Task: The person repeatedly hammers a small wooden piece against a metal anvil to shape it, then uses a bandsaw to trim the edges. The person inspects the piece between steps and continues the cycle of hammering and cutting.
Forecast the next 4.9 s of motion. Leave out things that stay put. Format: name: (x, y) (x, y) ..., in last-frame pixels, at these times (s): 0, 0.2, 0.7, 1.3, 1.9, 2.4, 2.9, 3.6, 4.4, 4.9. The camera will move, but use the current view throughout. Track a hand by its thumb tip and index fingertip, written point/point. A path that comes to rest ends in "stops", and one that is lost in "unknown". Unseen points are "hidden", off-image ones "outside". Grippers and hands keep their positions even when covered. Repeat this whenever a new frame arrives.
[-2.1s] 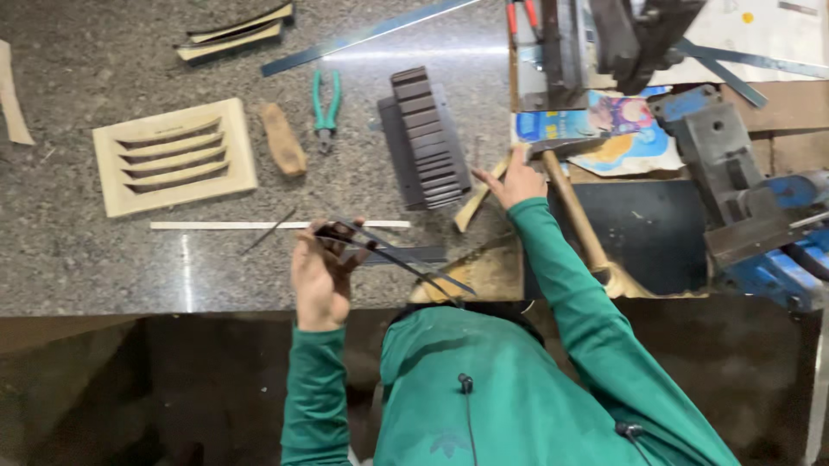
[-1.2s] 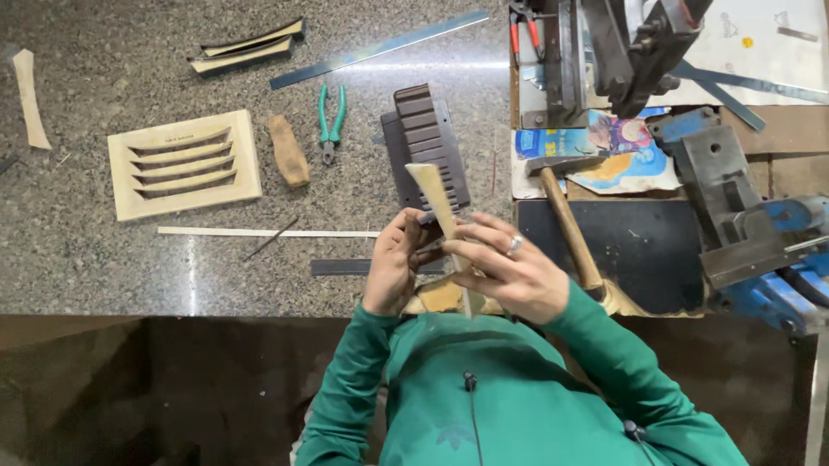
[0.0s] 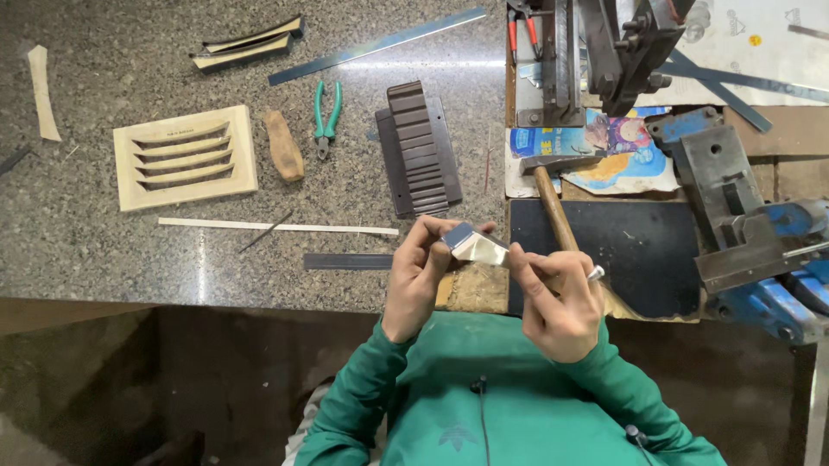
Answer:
curved wooden template piece: (496, 255) (497, 263) (509, 245) (524, 249) (621, 224) (645, 226) stops
bent dark steel strip: (477, 236) (489, 247) (496, 236) (521, 243) (500, 216) (514, 231) (514, 163) (511, 206) stops
left hand: (444, 239)/(461, 234) (436, 260)/(460, 240) (408, 248)/(434, 238) (447, 246)/(471, 250) (446, 233)/(444, 233) (473, 243)/(486, 227) (477, 176)/(473, 177) (485, 207)/(471, 207) (489, 209)/(476, 216) (455, 181)/(469, 158)
right hand: (533, 278)/(513, 246) (540, 293)/(509, 257) (531, 268)/(531, 230) (549, 265)/(534, 239) (616, 242)/(634, 217) (529, 240)/(533, 230) (517, 194)/(527, 191) (531, 218)/(550, 217) (558, 205)/(571, 204) (571, 235)/(560, 234)

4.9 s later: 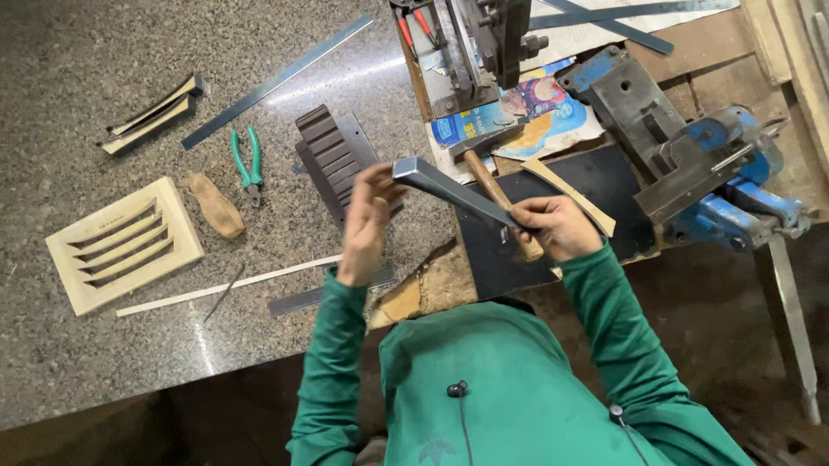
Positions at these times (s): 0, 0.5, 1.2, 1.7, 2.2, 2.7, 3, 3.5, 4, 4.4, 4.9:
curved wooden template piece: (573, 194) (573, 194) (462, 236) (469, 257) (447, 243) (449, 230) (443, 231) (445, 226) (482, 243) (500, 253) (511, 242)
bent dark steel strip: (456, 194) (416, 220) (435, 225) (436, 233) (453, 235) (449, 219) (445, 221) (449, 216) (483, 227) (500, 236) (512, 226)
left hand: (380, 195)/(391, 167) (404, 203)/(414, 199) (411, 226)/(425, 199) (432, 248)/(442, 217) (429, 237)/(408, 189) (436, 232)/(422, 194) (490, 262)/(493, 227) (446, 235)/(452, 215) (440, 250)/(426, 204) (419, 256)/(419, 221) (403, 257)/(428, 219)
right hand: (520, 209)/(511, 211) (547, 212)/(554, 198) (481, 260)/(476, 237) (497, 280)/(481, 260) (470, 288)/(469, 249) (510, 271)/(521, 250) (514, 266)/(528, 240) (521, 257)/(526, 252) (563, 253)/(564, 231) (586, 255)/(588, 236) (603, 251)/(598, 232)

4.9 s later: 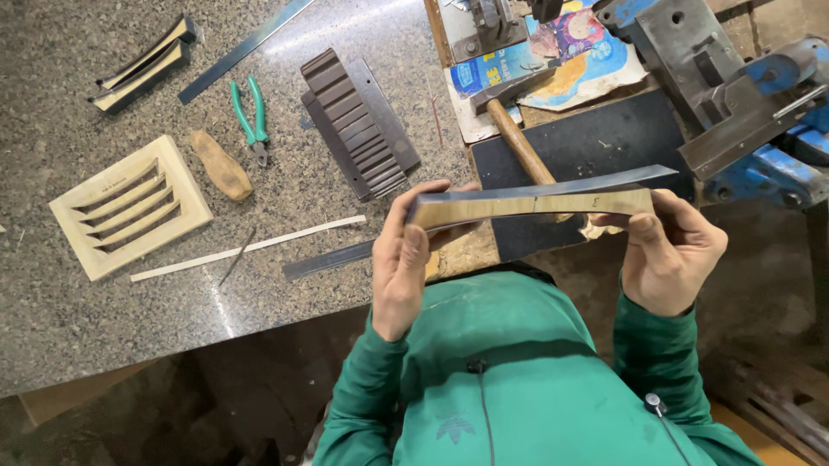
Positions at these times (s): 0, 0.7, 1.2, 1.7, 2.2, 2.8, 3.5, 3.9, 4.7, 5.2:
curved wooden template piece: (534, 205) (526, 220) (544, 204) (589, 135) (560, 69) (560, 69) (560, 69) (560, 69) (560, 69) (564, 84)
bent dark steel strip: (538, 189) (526, 203) (537, 183) (569, 120) (722, 35) (735, 11) (707, 22) (717, 28) (554, 171) (442, 223)
long steel lever of the blue bending machine: (825, 285) (825, 285) (825, 285) (825, 285) (795, 281) (774, 298) (772, 290) (787, 297) outside outside
left hand: (414, 229)/(442, 184) (455, 244)/(468, 238) (493, 240)/(499, 229) (529, 181)/(525, 162) (644, 101)/(655, 86) (675, 62)/(690, 49) (652, 68)/(660, 59) (654, 74)/(666, 63) (516, 136)/(526, 135) (384, 201)/(398, 178)
right hand: (641, 213)/(635, 191) (612, 189)/(593, 177) (601, 165)/(554, 156) (610, 120)/(624, 115) (774, 317)/(816, 322) (819, 362)/outside (807, 347)/(826, 354) (805, 348)/outside (592, 183)/(583, 143) (566, 99)/(578, 67)

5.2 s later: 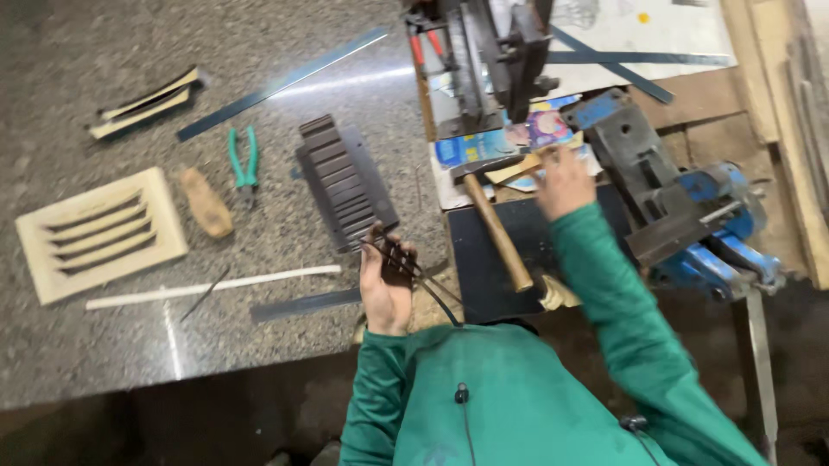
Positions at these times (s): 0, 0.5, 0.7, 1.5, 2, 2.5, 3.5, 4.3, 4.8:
curved wooden template piece: (531, 162) (540, 201) (485, 247) (516, 275) (513, 270) (488, 236) (503, 243) (504, 251) (523, 248)
bent dark steel strip: (414, 272) (428, 242) (439, 237) (492, 253) (509, 248) (497, 230) (509, 230) (509, 238) (529, 235)
left hand: (363, 247)/(378, 227) (403, 228)/(398, 214) (421, 231)/(417, 219) (477, 260)/(485, 244) (496, 270)/(509, 215) (453, 228)/(436, 183) (539, 254)/(520, 234) (559, 266)/(529, 235) (529, 256)/(508, 228)
right hand: (531, 175)/(543, 150) (550, 219)/(540, 202) (503, 275)/(502, 239) (532, 296)/(538, 271) (527, 289)/(532, 264) (561, 304)/(570, 252) (588, 278)/(611, 266) (588, 272)/(606, 266) (607, 270)/(623, 257)

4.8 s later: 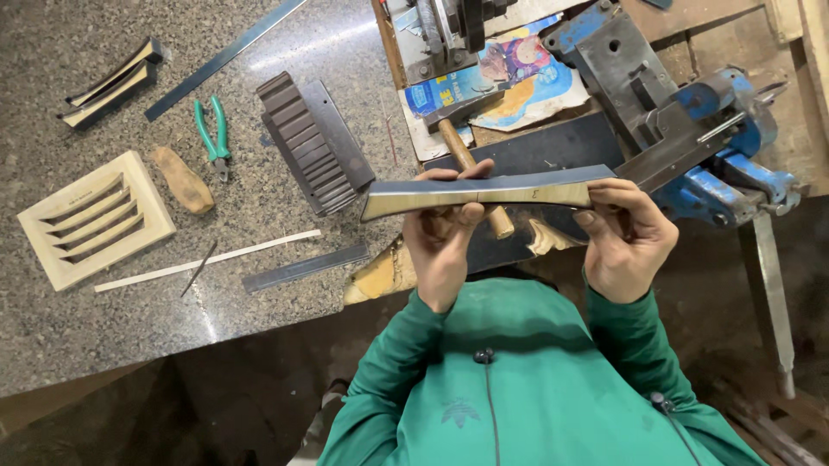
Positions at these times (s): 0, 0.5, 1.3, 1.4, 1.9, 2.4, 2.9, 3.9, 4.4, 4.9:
curved wooden template piece: (479, 197) (521, 210) (527, 228) (522, 231) (534, 230) (512, 181) (537, 253) (535, 183) stops
bent dark steel strip: (486, 183) (525, 195) (530, 208) (511, 227) (525, 213) (498, 185) (531, 235) (593, 103) (641, 48) (655, 49)
long steel lever of the blue bending machine: (775, 300) (775, 300) (775, 300) (775, 300) (775, 300) (775, 300) (775, 300) (775, 300) (741, 316) (721, 322)
left hand: (480, 205)/(458, 177) (358, 212)/(442, 210) (495, 247)/(505, 227) (496, 250)/(509, 234) (507, 250)/(513, 242) (496, 225)/(492, 217) (513, 293)/(525, 277) (562, 151)/(572, 122) (609, 81)/(618, 65) (600, 89)/(616, 73)
right hand: (579, 212)/(594, 197) (630, 201)/(632, 181) (577, 203)/(566, 187) (573, 198)/(559, 187) (546, 197)/(534, 198) (510, 217)/(506, 205) (567, 198)/(549, 195) (681, 245)/(715, 234) (774, 378)/(803, 393) (744, 372)/(780, 375)

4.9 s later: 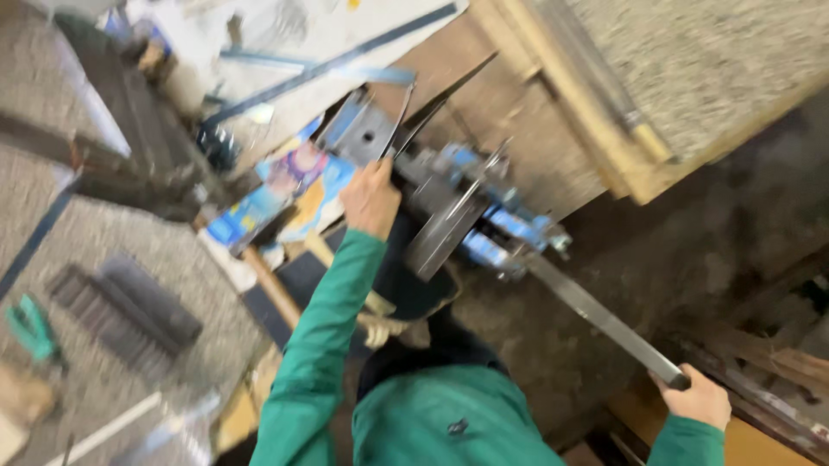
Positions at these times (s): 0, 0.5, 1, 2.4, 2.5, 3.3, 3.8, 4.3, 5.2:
curved wooden template piece: (369, 296) (369, 296) (369, 296) (369, 296) (369, 296) (369, 296) (369, 296) (344, 315) (185, 406)
bent dark steel strip: (408, 129) (364, 160) (347, 158) (188, 345) (187, 358) (231, 373) (245, 361) (188, 382) (161, 411)
long steel lever of the blue bending machine: (606, 321) (573, 307) (571, 304) (540, 380) stops
left hand: (380, 179)/(386, 161) (352, 205)/(357, 189) (325, 208)/(329, 190) (170, 381)/(174, 342) (169, 392)/(179, 352) (193, 354)/(228, 342) (219, 353)/(221, 335) (151, 379)/(160, 376) (159, 399)/(191, 382)
right hand: (645, 363)/(677, 352) (636, 362)/(657, 348) (594, 353)/(630, 339) (292, 349)/(286, 311) (262, 364)/(256, 324) (274, 392)/(271, 372) (309, 361)/(304, 332) (356, 307)/(340, 304) (200, 445)/(153, 439)

